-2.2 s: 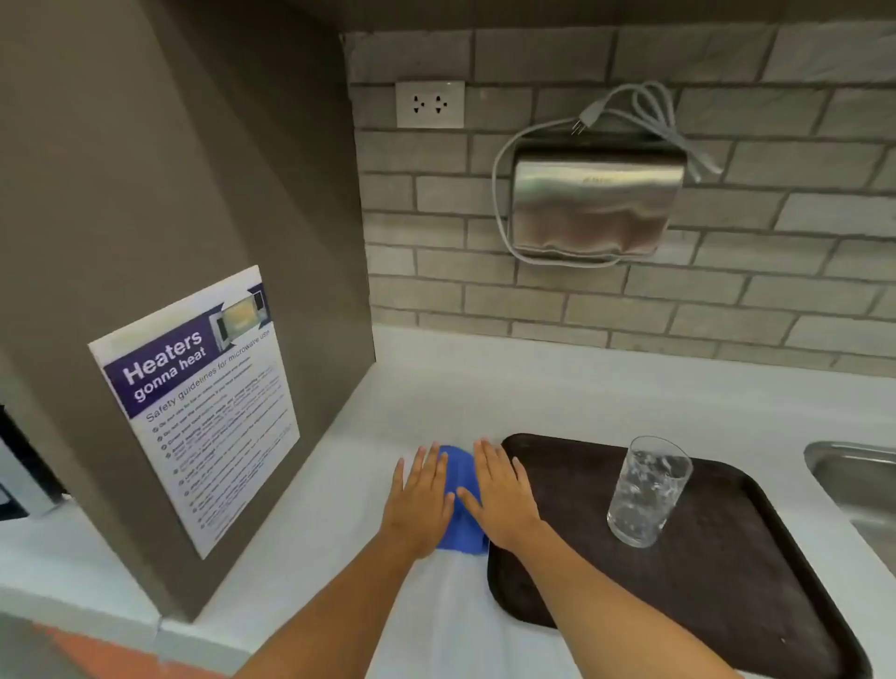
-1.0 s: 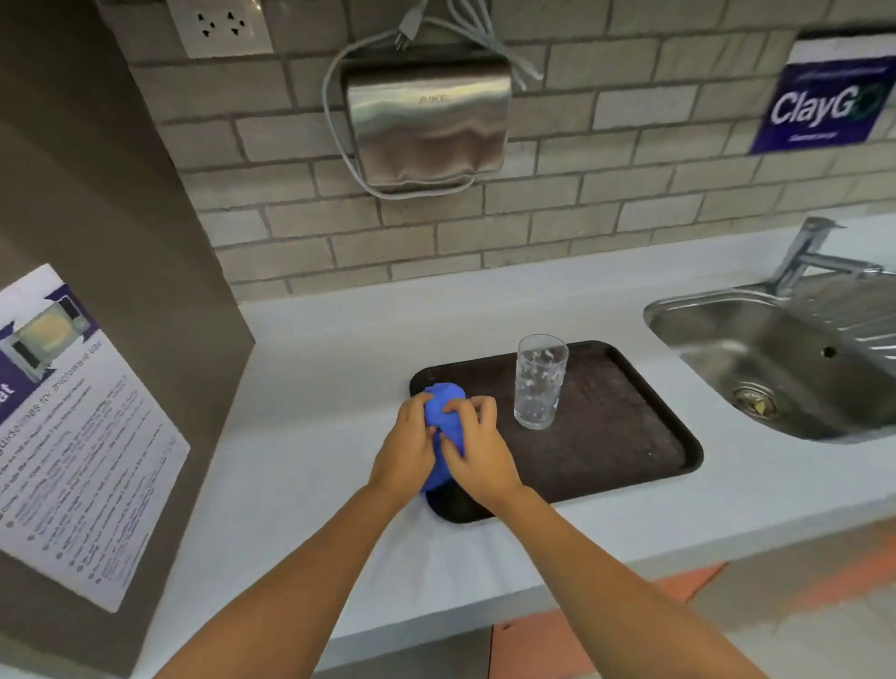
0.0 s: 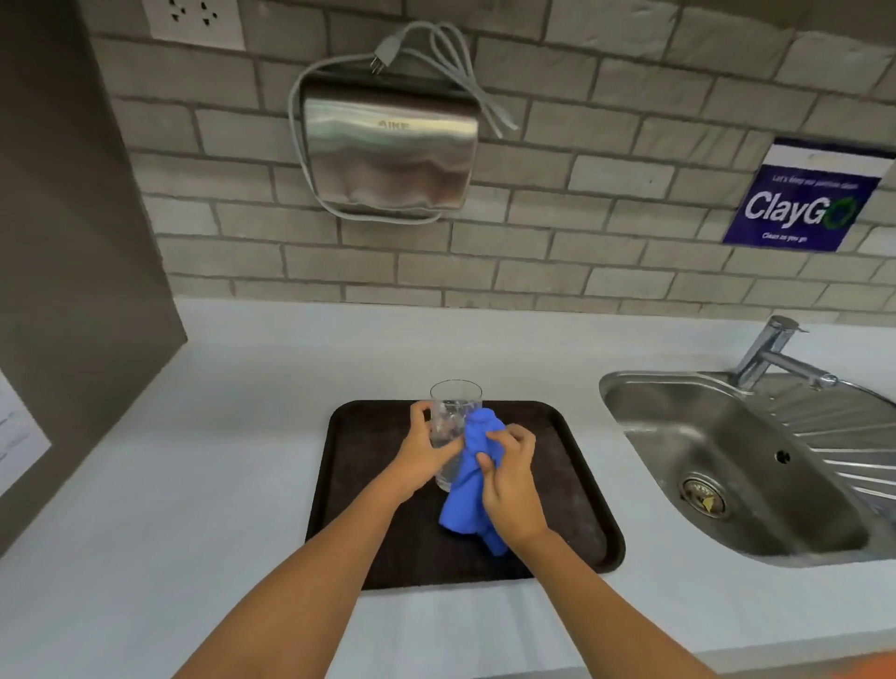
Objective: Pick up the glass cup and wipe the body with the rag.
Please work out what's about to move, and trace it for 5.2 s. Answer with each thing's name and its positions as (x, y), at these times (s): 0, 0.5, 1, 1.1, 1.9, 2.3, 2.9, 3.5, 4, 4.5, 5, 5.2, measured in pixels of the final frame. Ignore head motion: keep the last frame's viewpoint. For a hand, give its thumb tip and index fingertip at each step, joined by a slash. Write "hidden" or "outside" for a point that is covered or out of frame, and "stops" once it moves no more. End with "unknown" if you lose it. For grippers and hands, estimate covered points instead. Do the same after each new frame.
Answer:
blue rag: (472, 483) (447, 436) (453, 411) (443, 408) (441, 405) (430, 444) (423, 421) (451, 415) (436, 390) (420, 395) (441, 434) (444, 430)
clear glass cup: (454, 427) (436, 383) (424, 382) (418, 373) (409, 379) (413, 361) (405, 371) (424, 365) (412, 377) (397, 362) (413, 361) (420, 355)
left hand: (464, 439)/(440, 407) (445, 379)/(443, 377) (428, 349)/(444, 356) (427, 345)/(448, 357) (396, 334)/(436, 354) (416, 345)/(407, 347) (392, 342)/(426, 350) (411, 333)/(409, 341) (404, 333)/(429, 346) (402, 336)/(428, 342) (389, 317)/(413, 334) (429, 335)/(401, 332)
right hand: (486, 456)/(487, 436) (444, 396)/(455, 361) (457, 351)/(463, 329) (434, 366)/(444, 332) (439, 344)/(426, 341) (432, 363)/(439, 336) (426, 370)/(422, 328) (457, 344)/(447, 328) (444, 330)/(438, 299) (419, 349)/(405, 310) (440, 361)/(420, 372) (455, 359)/(453, 341)

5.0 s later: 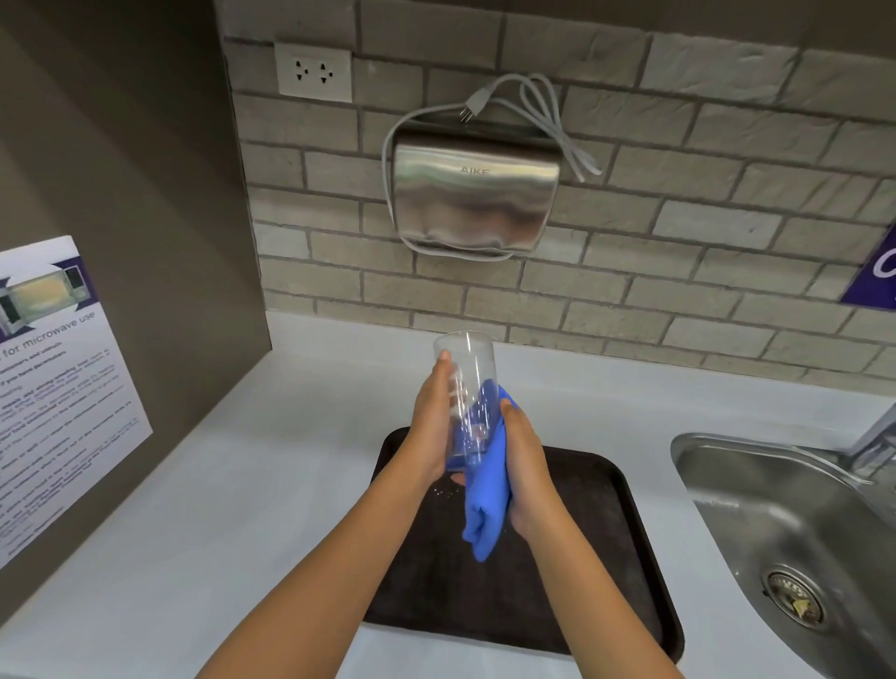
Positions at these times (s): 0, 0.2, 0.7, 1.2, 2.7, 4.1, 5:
blue rag: (487, 479) (491, 476) (492, 452) (486, 431) (476, 440) (507, 453) (508, 436)
clear glass cup: (468, 400) (475, 395) (469, 420) (456, 412) (454, 408) (483, 419) (484, 417)
left hand: (449, 355)/(471, 373) (486, 377)/(459, 369) (472, 369)/(493, 384) (457, 362)/(496, 381) (446, 368)/(482, 391) (486, 380)/(515, 392) (505, 379)/(525, 386)
right hand: (494, 404)/(473, 412) (509, 405)/(510, 385) (504, 385)/(500, 350) (487, 359)/(473, 328) (479, 373)/(478, 345) (519, 387)/(516, 351) (511, 388)/(516, 341)

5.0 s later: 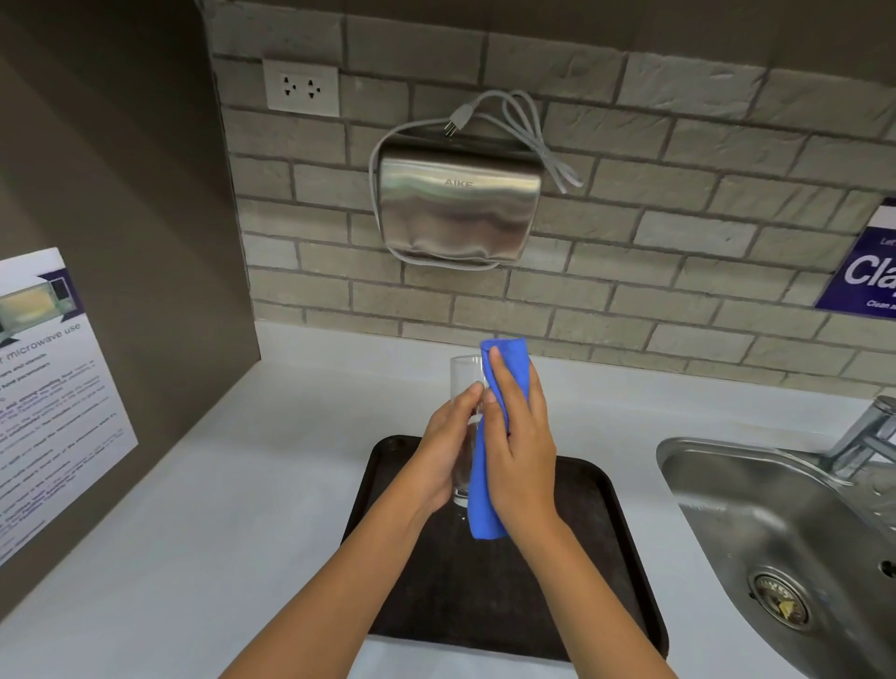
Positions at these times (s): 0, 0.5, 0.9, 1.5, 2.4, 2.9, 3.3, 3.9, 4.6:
blue rag: (490, 441) (488, 488) (487, 464) (475, 451) (476, 477) (482, 452) (494, 451) (481, 463) (498, 450)
clear glass cup: (468, 423) (472, 400) (470, 387) (464, 399) (482, 392) (471, 409) (476, 406) (481, 388) (479, 403)
left hand: (488, 385)/(508, 393) (461, 359)/(496, 373) (487, 367)/(461, 361) (464, 363)/(495, 386) (482, 379)/(462, 356) (464, 374)/(491, 376) (463, 367)/(491, 378) (488, 380)/(471, 371) (471, 369)/(499, 375)
right hand: (493, 395)/(496, 348) (487, 419)/(502, 381) (471, 428)/(500, 380) (478, 415)/(480, 371) (489, 417)/(512, 377) (487, 395)/(495, 353) (502, 384)/(508, 351) (476, 432)/(499, 389) (510, 381)/(513, 347)

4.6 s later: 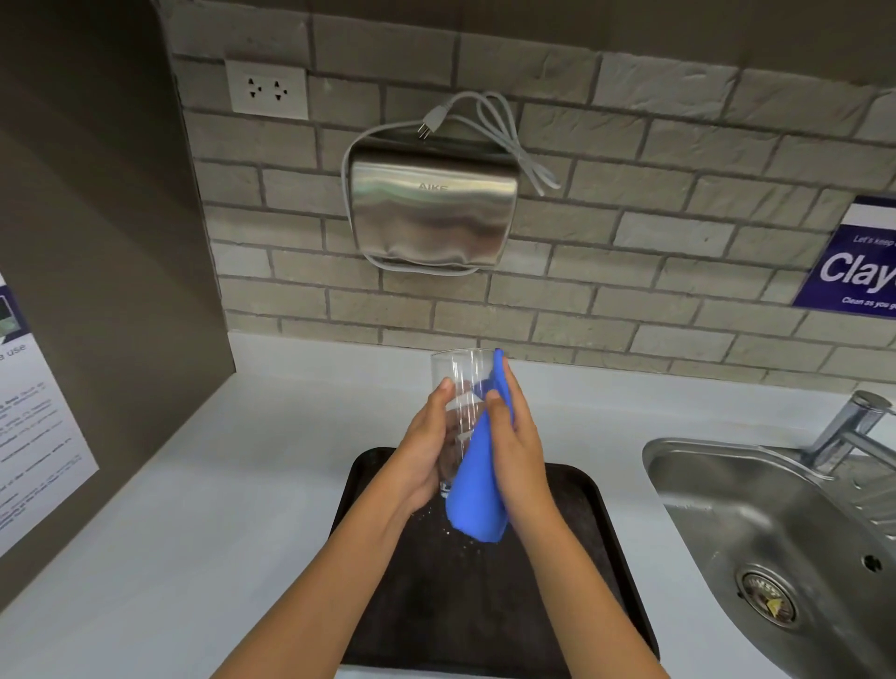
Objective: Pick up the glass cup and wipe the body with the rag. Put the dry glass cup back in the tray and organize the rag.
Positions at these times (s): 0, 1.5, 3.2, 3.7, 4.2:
blue rag: (479, 466) (493, 492) (434, 524) (311, 519) (270, 558)
clear glass cup: (459, 416) (465, 424) hidden (468, 483) (468, 483)
left hand: (449, 381)/(479, 386) (458, 398)/(485, 403) unknown
right hand: (489, 393)/(492, 357) (498, 411)/(477, 410) (433, 472)/(442, 439) (324, 483)/(310, 433) (302, 524)/(290, 494)

